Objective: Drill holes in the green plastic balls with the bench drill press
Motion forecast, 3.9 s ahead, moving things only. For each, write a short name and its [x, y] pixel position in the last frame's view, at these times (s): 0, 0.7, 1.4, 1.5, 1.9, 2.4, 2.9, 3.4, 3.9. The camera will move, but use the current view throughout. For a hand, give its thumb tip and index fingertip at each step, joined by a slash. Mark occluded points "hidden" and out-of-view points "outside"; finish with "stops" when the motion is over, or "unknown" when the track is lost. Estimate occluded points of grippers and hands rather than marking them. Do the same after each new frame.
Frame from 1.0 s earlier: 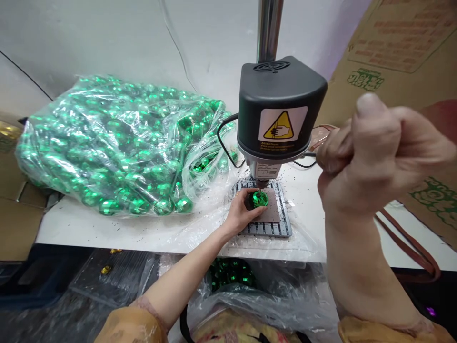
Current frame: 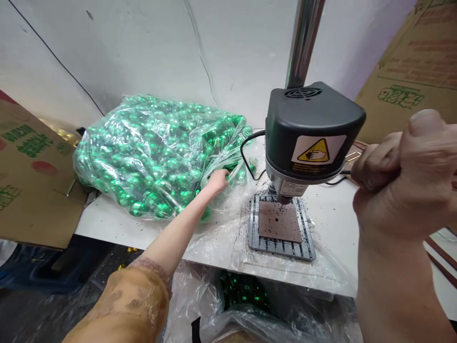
shiny green plastic ball: hidden hidden hidden hidden hidden hidden [257, 207] [266, 205] [273, 209]
left hand: [227, 177]/[232, 171] [219, 195]/[225, 185] [202, 209]/[214, 195] [210, 195]/[217, 190] [221, 188]/[227, 180] unknown
right hand: [407, 108]/[387, 173] [406, 127]/[392, 183] [393, 133]/[370, 184] [392, 131]/[369, 186] [396, 132]/[377, 186] [400, 132]/[379, 186] [410, 129]/[387, 187] [405, 129]/[374, 184] [413, 129]/[377, 186]

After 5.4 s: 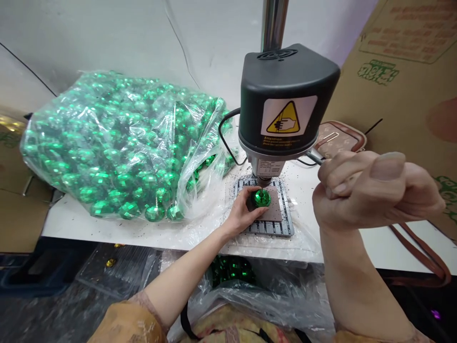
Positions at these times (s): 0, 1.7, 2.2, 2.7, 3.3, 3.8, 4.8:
drill press feed lever: [316, 157] [316, 153] [316, 151] [316, 152] [324, 151] stops
shiny green plastic ball: hidden hidden hidden [239, 186] [314, 258] [263, 224] [269, 197]
left hand: [269, 207]/[259, 190] [226, 206]/[228, 200] unknown
right hand: [370, 147]/[341, 188] [381, 74]/[357, 148] [391, 93]/[349, 159] [393, 88]/[357, 162] [384, 101]/[354, 165] [378, 106]/[338, 158] [394, 101]/[342, 168]

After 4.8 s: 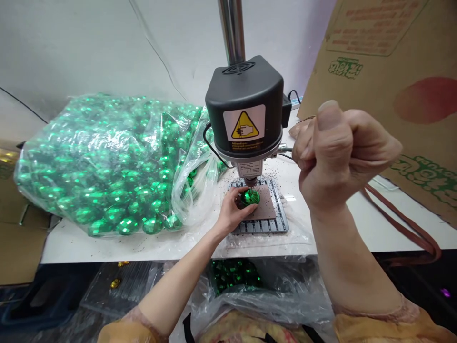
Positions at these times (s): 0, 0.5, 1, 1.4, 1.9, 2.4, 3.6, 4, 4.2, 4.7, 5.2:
drill press feed lever: [286, 151] [284, 150] [285, 156] [286, 157] [286, 160] [285, 161] [281, 148] stops
shiny green plastic ball: hidden hidden hidden hidden hidden hidden hidden hidden [208, 177] [227, 195] [238, 192]
right hand: [322, 105]/[306, 163] [318, 114]/[311, 166] [321, 148]/[310, 182] [310, 162]/[320, 191] [303, 178]/[313, 199] [303, 168]/[320, 197] [316, 77]/[316, 150] [319, 88]/[314, 151] [321, 88]/[317, 151] [320, 89]/[310, 152] [319, 98]/[303, 155]

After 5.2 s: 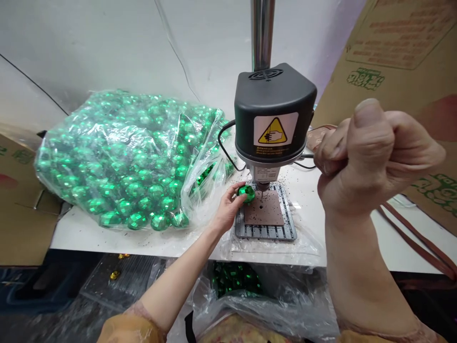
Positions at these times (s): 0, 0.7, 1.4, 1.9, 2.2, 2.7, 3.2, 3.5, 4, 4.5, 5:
drill press feed lever: [308, 156] [309, 155] [309, 157] [308, 162] [307, 166] [307, 167] [307, 156] stops
shiny green plastic ball: [246, 194] [257, 198] [263, 203] [263, 203] [263, 203] [263, 204] [258, 207] [258, 284] hidden hidden hidden
shiny green plastic ball: hidden hidden hidden hidden hidden hidden hidden hidden hidden [208, 169] [226, 178]
left hand: [249, 190]/[243, 184] [263, 204]/[252, 191] [270, 213]/[258, 196] [270, 213]/[258, 196] [270, 214]/[259, 195] [270, 214]/[259, 196] [266, 215]/[253, 202] [272, 310]/[258, 277] [211, 171]/[214, 170] [210, 173]/[211, 162] [221, 169]/[222, 170]
right hand: [358, 108]/[327, 163] [359, 106]/[327, 165] [356, 123]/[327, 174] [349, 158]/[332, 191] [332, 177]/[337, 204] [323, 188]/[333, 215] [353, 113]/[330, 169] [355, 110]/[336, 173] [354, 114]/[335, 172] [358, 121]/[340, 175] [361, 122]/[341, 175]

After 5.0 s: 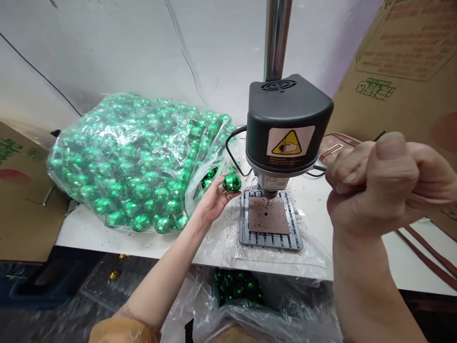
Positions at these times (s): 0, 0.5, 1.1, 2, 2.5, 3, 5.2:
shiny green plastic ball: [232, 183] [259, 203] [266, 208] [267, 208] [268, 210] [269, 210] hidden
left hand: [227, 174]/[228, 174] [263, 207]/[253, 193] [274, 218]/[261, 201] [275, 216]/[263, 203] [276, 216]/[263, 203] [277, 217]/[264, 204] [203, 194]/[203, 188]
right hand: [382, 138]/[356, 188] [384, 141]/[348, 188] [381, 143]/[347, 190] [363, 88]/[351, 150] [368, 158]/[349, 202] [355, 174]/[355, 206] [367, 114]/[357, 174]

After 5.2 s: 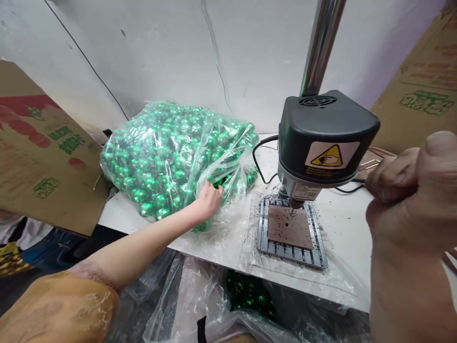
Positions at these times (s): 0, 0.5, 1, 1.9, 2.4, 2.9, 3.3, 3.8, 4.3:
shiny green plastic ball: hidden hidden hidden hidden [236, 189] [241, 191] [263, 212] [269, 216] [280, 213]
left hand: [223, 195]/[224, 189] [231, 184]/[228, 186] [243, 203]/[251, 199] [242, 194]/[243, 183] [238, 196]/[239, 186] [246, 189]/[245, 183] [261, 203]/[257, 201] [277, 222]/[267, 207] [287, 221]/[276, 206]
right hand: [421, 131]/[404, 190] [418, 134]/[400, 192] [424, 137]/[412, 199] [413, 151]/[397, 203] unknown

